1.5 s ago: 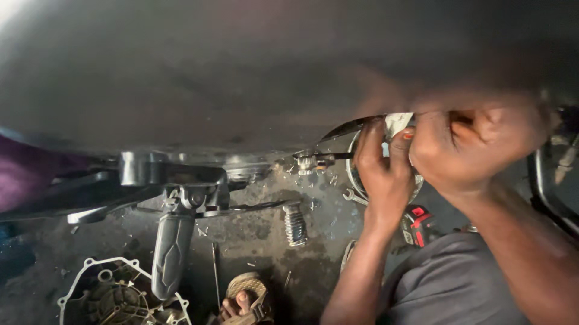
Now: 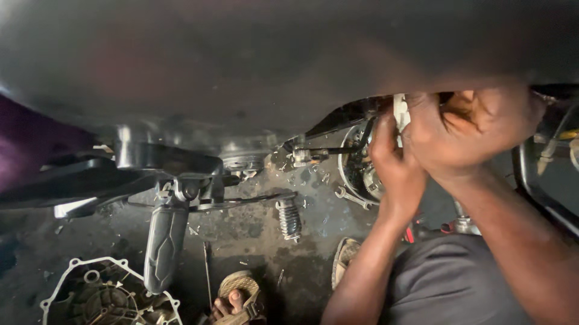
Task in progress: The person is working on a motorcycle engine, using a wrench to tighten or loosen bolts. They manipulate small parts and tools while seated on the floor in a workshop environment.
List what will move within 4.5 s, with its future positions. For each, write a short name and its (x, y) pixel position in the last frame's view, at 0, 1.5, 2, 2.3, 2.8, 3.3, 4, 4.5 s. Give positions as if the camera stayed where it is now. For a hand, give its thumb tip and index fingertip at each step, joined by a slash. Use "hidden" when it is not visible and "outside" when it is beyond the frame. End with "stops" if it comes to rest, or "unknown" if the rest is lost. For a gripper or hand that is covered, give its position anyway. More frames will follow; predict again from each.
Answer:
left hand: (413, 122)/(404, 100) (435, 125)/(417, 99) (410, 120)/(403, 99) (403, 122)/(397, 101) (423, 127)/(410, 102) (401, 120)/(396, 109) (398, 119)/(393, 113) (408, 122)/(403, 108)
right hand: (421, 74)/(432, 71) (417, 71)/(424, 71) (419, 65)/(425, 66) (421, 64)/(424, 67) (409, 73)/(410, 78) (429, 75)/(427, 80) (424, 70)/(427, 71) (430, 74)/(452, 62)

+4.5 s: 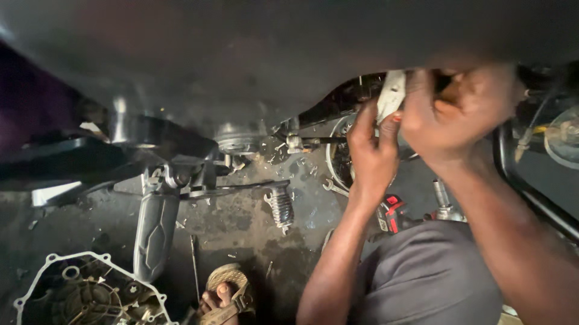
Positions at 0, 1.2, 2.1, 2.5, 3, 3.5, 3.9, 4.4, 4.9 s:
flat silver-white metal part: (392, 95) (400, 93) (403, 92) (399, 93) (400, 98) (400, 100) stops
left hand: (397, 111)/(392, 97) (421, 120)/(414, 98) (413, 116)/(413, 94) (407, 117)/(407, 93) (409, 121)/(409, 102) (408, 120)/(406, 101) (406, 122)/(405, 101) (407, 127)/(405, 104) (405, 126)/(403, 105)
right hand: (420, 61)/(441, 50) (416, 52)/(423, 54) (421, 62)/(445, 54) (414, 54)/(443, 49) (423, 58)/(431, 58) (418, 60)/(441, 53) (417, 56)/(438, 57) (422, 58)/(440, 56) (423, 54)/(441, 52)

